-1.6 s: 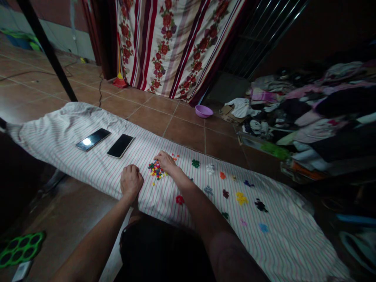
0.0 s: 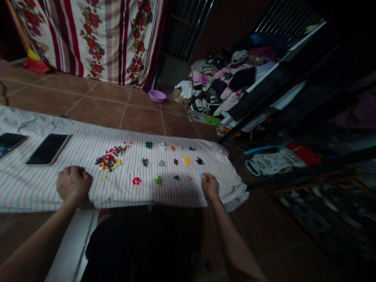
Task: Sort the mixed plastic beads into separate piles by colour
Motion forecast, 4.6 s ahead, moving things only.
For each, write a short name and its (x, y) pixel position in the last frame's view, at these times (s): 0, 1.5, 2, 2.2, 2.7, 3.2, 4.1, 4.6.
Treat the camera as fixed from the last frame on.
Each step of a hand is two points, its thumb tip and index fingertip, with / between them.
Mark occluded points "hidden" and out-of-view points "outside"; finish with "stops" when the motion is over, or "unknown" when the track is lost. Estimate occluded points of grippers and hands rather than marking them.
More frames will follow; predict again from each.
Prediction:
light blue bead: hidden hidden (106, 150) (114, 151) (182, 168) (203, 175) hidden hidden
right hand: (205, 179)/(203, 175) (111, 153)/(108, 154) (109, 153)/(106, 152) (116, 154)/(112, 152) (184, 171)/(180, 168) (205, 179)/(204, 175) (111, 158)/(107, 159) (100, 159)/(98, 161)

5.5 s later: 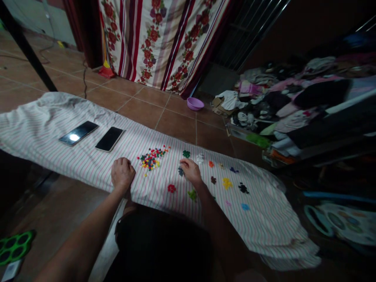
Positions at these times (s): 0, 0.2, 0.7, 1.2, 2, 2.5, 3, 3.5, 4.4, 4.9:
light grey bead: hidden hidden hidden hidden hidden hidden (180, 172) (197, 171) hidden hidden
light grey bead: hidden hidden hidden hidden hidden hidden hidden hidden (178, 166) (193, 169)
right hand: (183, 165)/(179, 163) (188, 169)/(183, 167) (185, 167)/(181, 165) (186, 172)/(183, 169) (188, 167)/(187, 164) (185, 167)/(180, 166) (183, 173)/(183, 172) (197, 173)/(195, 171) (180, 167)/(175, 168) (194, 169)/(192, 170)

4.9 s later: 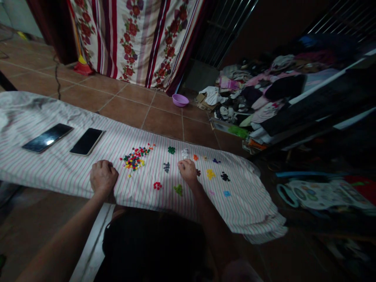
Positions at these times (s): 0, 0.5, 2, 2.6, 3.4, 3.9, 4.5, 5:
right hand: (180, 164)/(178, 165) (180, 170)/(177, 170) (161, 167)/(161, 164) (160, 165)/(160, 161) (181, 171)/(179, 171) (151, 166)/(147, 166) (137, 161)/(134, 161) (137, 159)/(134, 159)

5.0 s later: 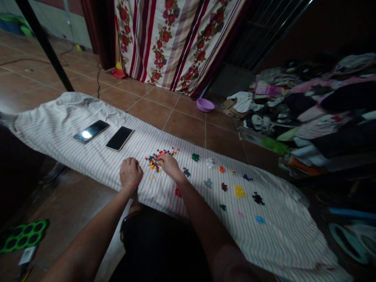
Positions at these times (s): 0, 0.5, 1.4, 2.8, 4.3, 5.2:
dark grey bead: (159, 160) (171, 159) (185, 168) hidden hidden hidden
dark grey bead: hidden hidden hidden (161, 156) (181, 161) hidden
right hand: (160, 161)/(157, 161) (173, 162)/(171, 160) (190, 170)/(185, 170) (163, 156)/(162, 156) (183, 163)/(179, 162) (167, 150)/(163, 150)

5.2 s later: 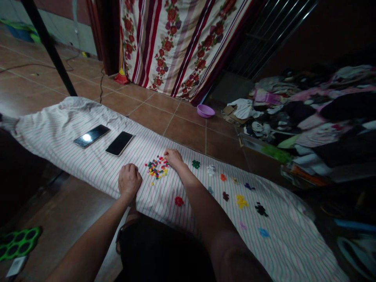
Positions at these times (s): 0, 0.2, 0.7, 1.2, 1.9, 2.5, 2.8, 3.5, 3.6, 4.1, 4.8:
dark grey bead: (164, 154) (164, 153) (184, 165) (187, 172) hidden hidden hidden hidden hidden hidden hidden
dark grey bead: hidden hidden hidden hidden hidden hidden (153, 165) (169, 164) (178, 167) (185, 176) hidden
right hand: (167, 156)/(163, 156) (167, 155)/(163, 153) (188, 168)/(183, 165) (192, 175)/(185, 172) (165, 169)/(161, 169) (158, 167)/(153, 168) (156, 170)/(153, 169) (173, 166)/(167, 166) (181, 168)/(176, 168) (189, 179)/(184, 177) (158, 173)/(155, 172)

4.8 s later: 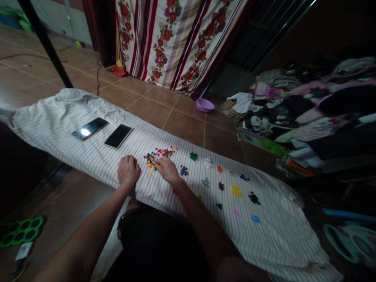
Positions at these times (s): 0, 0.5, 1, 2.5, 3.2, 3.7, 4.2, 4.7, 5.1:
dark grey bead: hidden (155, 160) (171, 162) hidden hidden hidden hidden hidden hidden
dark grey bead: hidden hidden hidden (158, 161) (165, 158) (187, 168) hidden hidden hidden
right hand: (157, 165)/(153, 164) (157, 163)/(154, 162) (173, 165)/(171, 163) (160, 162)/(158, 162) (167, 161)/(164, 159) (190, 172)/(186, 169) (191, 169)/(186, 166) (153, 163)/(148, 162) (150, 160)/(146, 160)

